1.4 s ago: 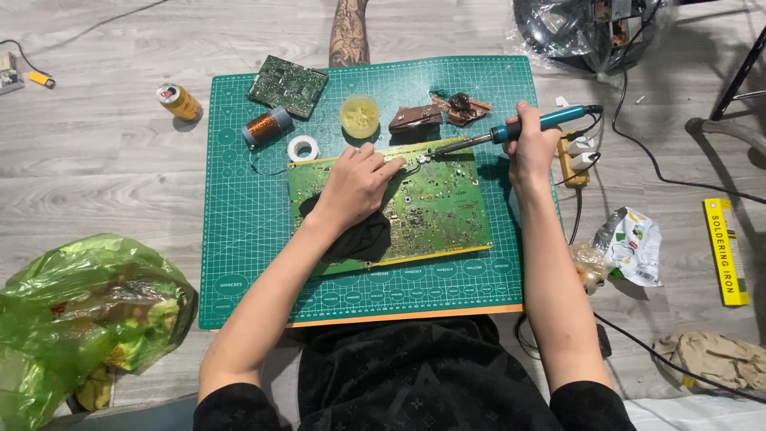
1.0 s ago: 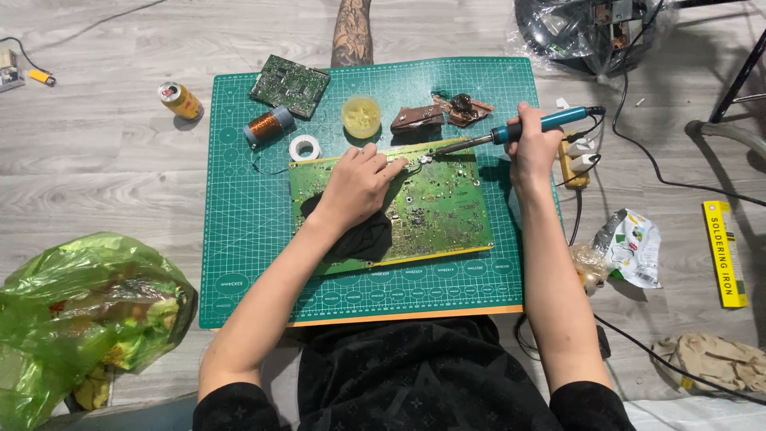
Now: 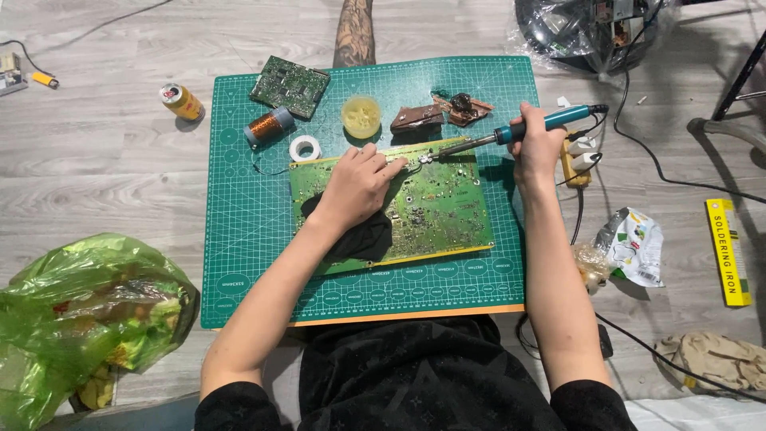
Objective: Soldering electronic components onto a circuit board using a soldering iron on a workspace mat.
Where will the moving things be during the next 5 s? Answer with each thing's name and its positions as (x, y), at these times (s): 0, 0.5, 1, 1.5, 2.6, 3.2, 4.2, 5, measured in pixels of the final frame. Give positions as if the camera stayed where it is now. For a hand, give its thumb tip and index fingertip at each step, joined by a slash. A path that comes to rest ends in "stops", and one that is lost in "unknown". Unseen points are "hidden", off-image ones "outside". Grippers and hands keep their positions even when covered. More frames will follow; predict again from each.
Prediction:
thin solder wire: (405, 165) (404, 166) (405, 164) (404, 165) (402, 164) (401, 167) (390, 157) (399, 164)
left hand: (390, 168)/(406, 156) (389, 169)/(405, 158) (390, 168)/(404, 158) (389, 167)/(403, 158) (389, 169)/(401, 160) (391, 169)/(397, 162) (383, 164)/(390, 155) (393, 163)/(390, 166)

